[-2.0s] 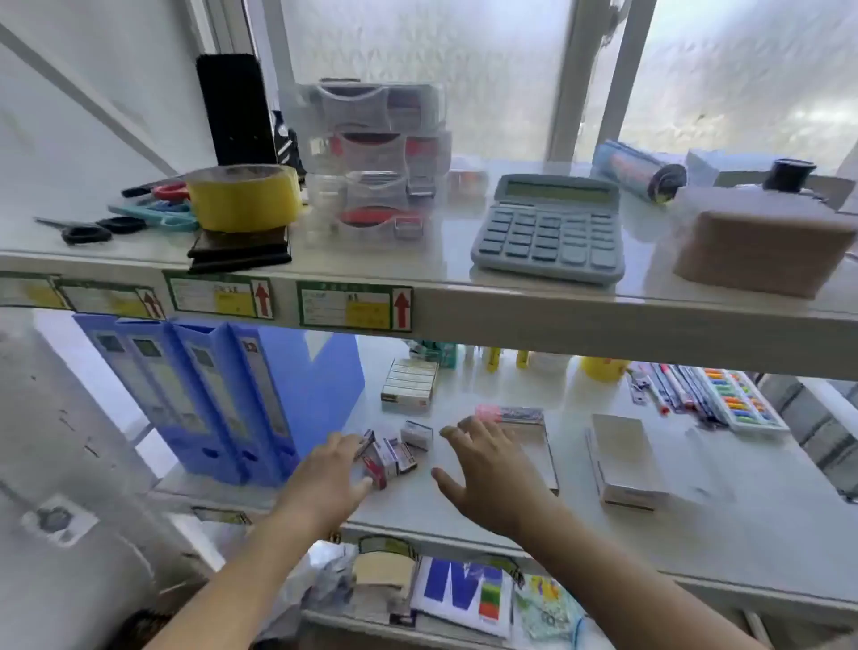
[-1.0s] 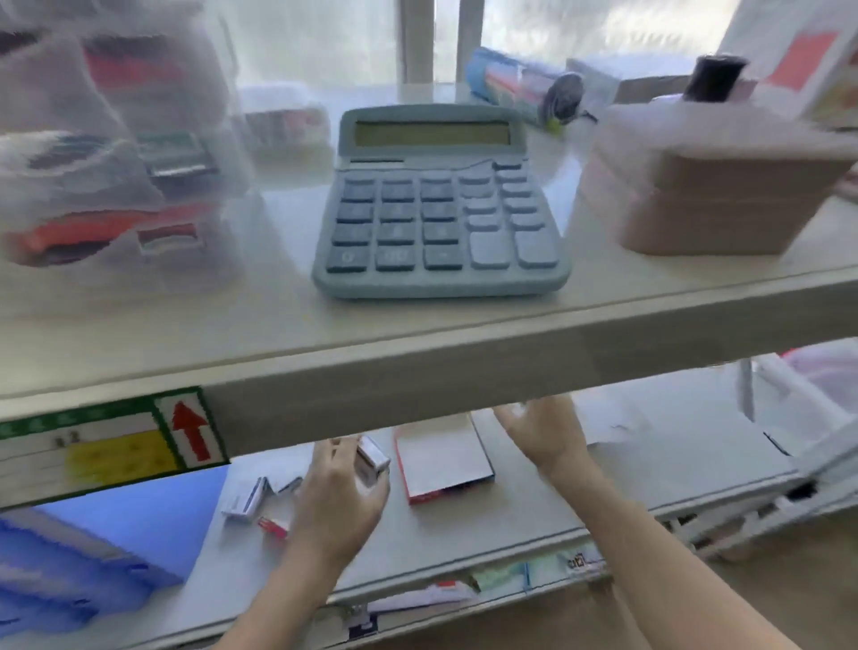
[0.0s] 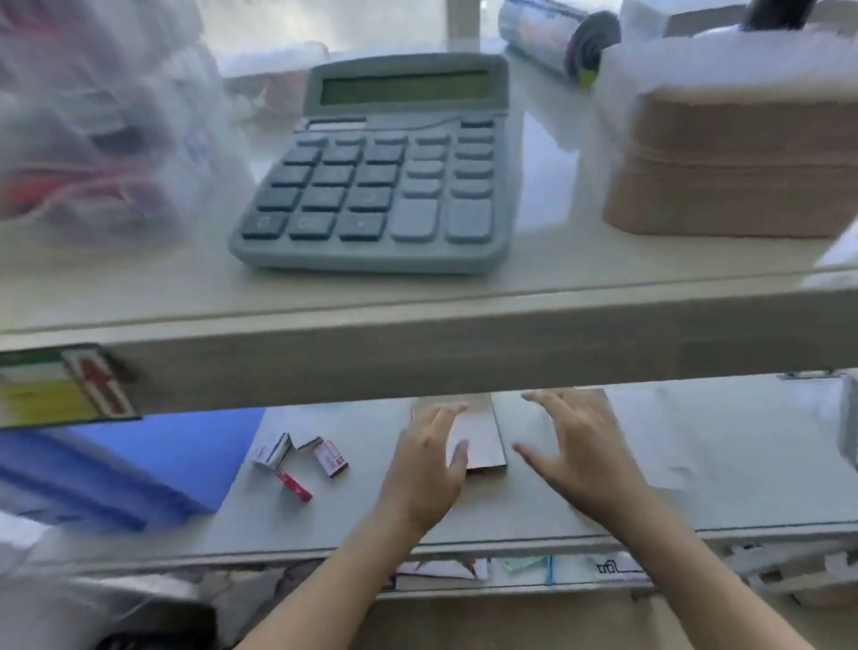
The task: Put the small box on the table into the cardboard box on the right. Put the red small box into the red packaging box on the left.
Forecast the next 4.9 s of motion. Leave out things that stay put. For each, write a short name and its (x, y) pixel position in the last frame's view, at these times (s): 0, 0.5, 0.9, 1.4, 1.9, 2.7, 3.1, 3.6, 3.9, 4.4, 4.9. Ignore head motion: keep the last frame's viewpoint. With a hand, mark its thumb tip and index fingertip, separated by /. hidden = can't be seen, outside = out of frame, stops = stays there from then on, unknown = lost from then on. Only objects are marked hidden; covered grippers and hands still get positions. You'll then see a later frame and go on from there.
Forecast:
white and blue small box: (272, 450) (272, 450) (276, 443) (294, 424) (488, 437) (579, 452) stops
white and blue small box: (306, 434) (306, 434) (305, 428) (345, 437) (598, 442) (598, 428) stops
red small box: (294, 485) (294, 485) (294, 485) (294, 485) (294, 485) (294, 485) (294, 485) (291, 481) (336, 455) (444, 446) (418, 477)
red small box: (330, 457) (330, 457) (330, 457) (330, 457) (330, 457) (330, 457) (330, 457) (331, 458) (395, 432) (486, 444) (459, 471)
left hand: (464, 439)/(466, 402) (245, 481)/(251, 430) (247, 456)/(268, 419) (301, 437)/(285, 412) (512, 456)/(494, 402) (501, 464)/(500, 415) (315, 497)/(275, 459) (303, 495)/(286, 468) (351, 470)/(333, 437) (449, 458)/(448, 413) (426, 486)/(417, 435)
right hand: (517, 447)/(525, 399) (305, 450)/(300, 417) (301, 445)/(302, 421) (323, 457)/(339, 413) (581, 457)/(597, 435) (582, 458)/(577, 423) (391, 475)/(379, 435) (334, 466)/(324, 442) (381, 444)/(386, 403) (475, 457)/(482, 411) (450, 482)/(455, 436)

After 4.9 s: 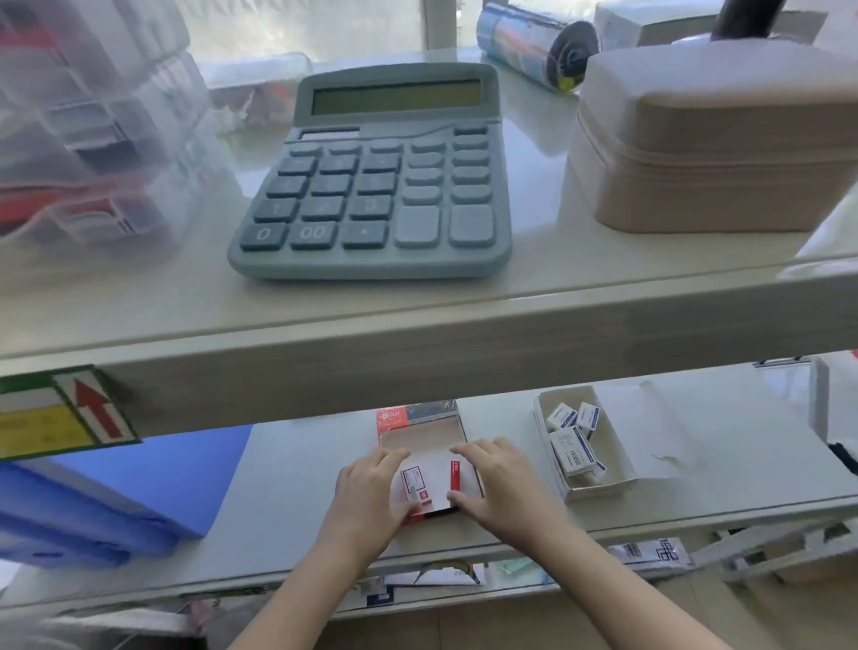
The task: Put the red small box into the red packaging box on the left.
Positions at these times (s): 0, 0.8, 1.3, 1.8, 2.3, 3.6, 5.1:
red small box: (414, 485) (410, 469) (418, 470) (423, 464) (413, 456) (417, 464) (424, 462)
red small box: (454, 476) (438, 460) (437, 460) (437, 457) (442, 448) (437, 459) (444, 461)
left hand: (423, 493)/(411, 443) (420, 481)/(419, 457) (433, 479)/(437, 455) (443, 474)/(440, 435) (442, 470)/(440, 437) (433, 473)/(432, 462) (577, 463)/(573, 421)
right hand: (447, 488)/(449, 441) (441, 477)/(454, 471) (447, 520)/(450, 517) (452, 513)/(453, 520) (457, 466)/(448, 435) (458, 521)/(445, 522) (590, 437)/(593, 418)

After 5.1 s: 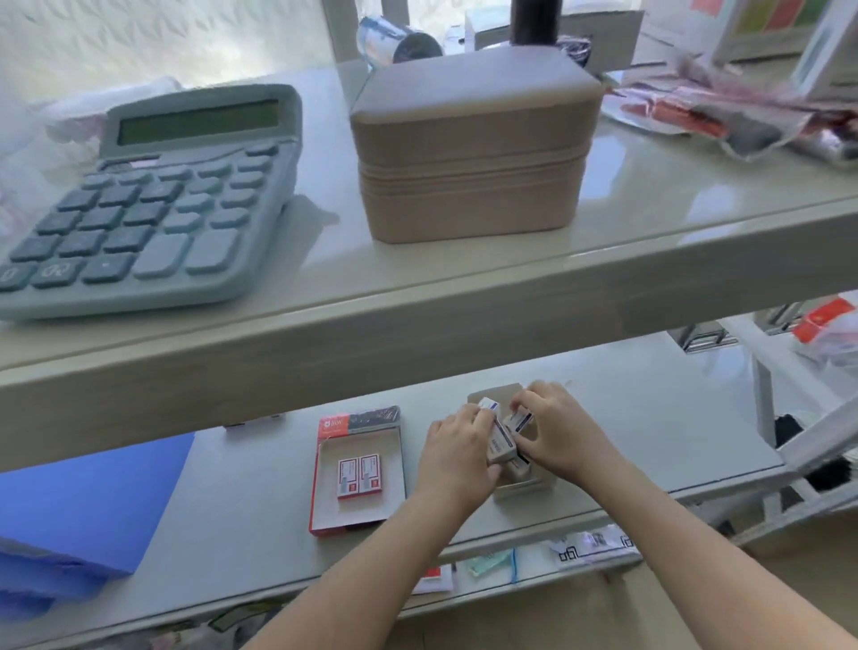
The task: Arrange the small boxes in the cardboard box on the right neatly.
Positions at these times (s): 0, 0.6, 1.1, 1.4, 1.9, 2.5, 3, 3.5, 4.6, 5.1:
white and blue small box: (499, 440) (483, 438) (476, 440) (463, 431) (485, 430) (486, 431) (490, 465) (494, 466) (487, 476) (487, 476)
white and blue small box: (517, 420) (518, 423) (515, 443) (509, 443) (542, 427) (565, 418) (558, 417) (547, 421) (510, 413) (518, 420)
left hand: (499, 462)/(494, 421) (489, 455)/(487, 422) (486, 453)/(479, 419) (487, 450)/(472, 411) (498, 453)/(493, 395) (507, 455)/(496, 407) (500, 472)/(497, 439) (506, 470)/(522, 440) (486, 441)/(490, 434) (522, 438)/(513, 417)
right hand: (512, 435)/(515, 415) (516, 457)/(520, 429) (525, 459)/(500, 425) (504, 469)/(499, 430) (530, 453)/(536, 402) (579, 444)/(559, 402) (568, 435)/(566, 403) (546, 439)/(558, 402) (511, 418)/(524, 394) (521, 462)/(527, 465)

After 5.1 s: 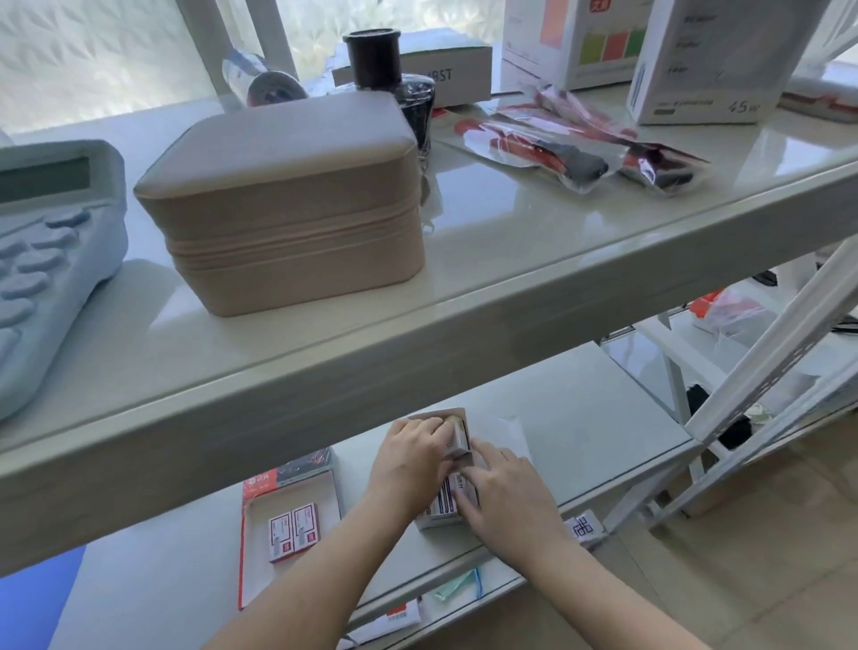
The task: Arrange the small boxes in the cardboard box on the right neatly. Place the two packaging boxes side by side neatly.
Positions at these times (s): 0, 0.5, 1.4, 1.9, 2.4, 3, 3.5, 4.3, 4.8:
white and blue small box: hidden hidden (430, 436) (408, 447) stops
white and blue small box: (457, 437) (460, 440) (425, 440) stops
red open packaging box: (288, 524) (288, 524) (288, 524) (288, 524) (288, 524) (303, 525) (318, 522) (308, 495) (300, 467)
white open cardboard box: (444, 469) (444, 469) (444, 469) (444, 469) (437, 471) (412, 481) (389, 491) (378, 465) (366, 443)
left hand: (458, 458)/(448, 438) (458, 456)/(456, 430) (446, 466)/(447, 455) (445, 480)/(455, 459) (279, 591)/(233, 539) (304, 592)/(267, 530) (318, 586)/(278, 528) (282, 556)/(277, 535) (273, 517)/(266, 508)
right hand: (457, 485)/(465, 486) (460, 484)/(462, 479) (453, 501)/(468, 449) (462, 508)/(473, 460) (469, 456)/(473, 473) (445, 461)/(447, 474) (418, 478)/(423, 484) (412, 493)/(423, 479) (389, 458)/(405, 443)

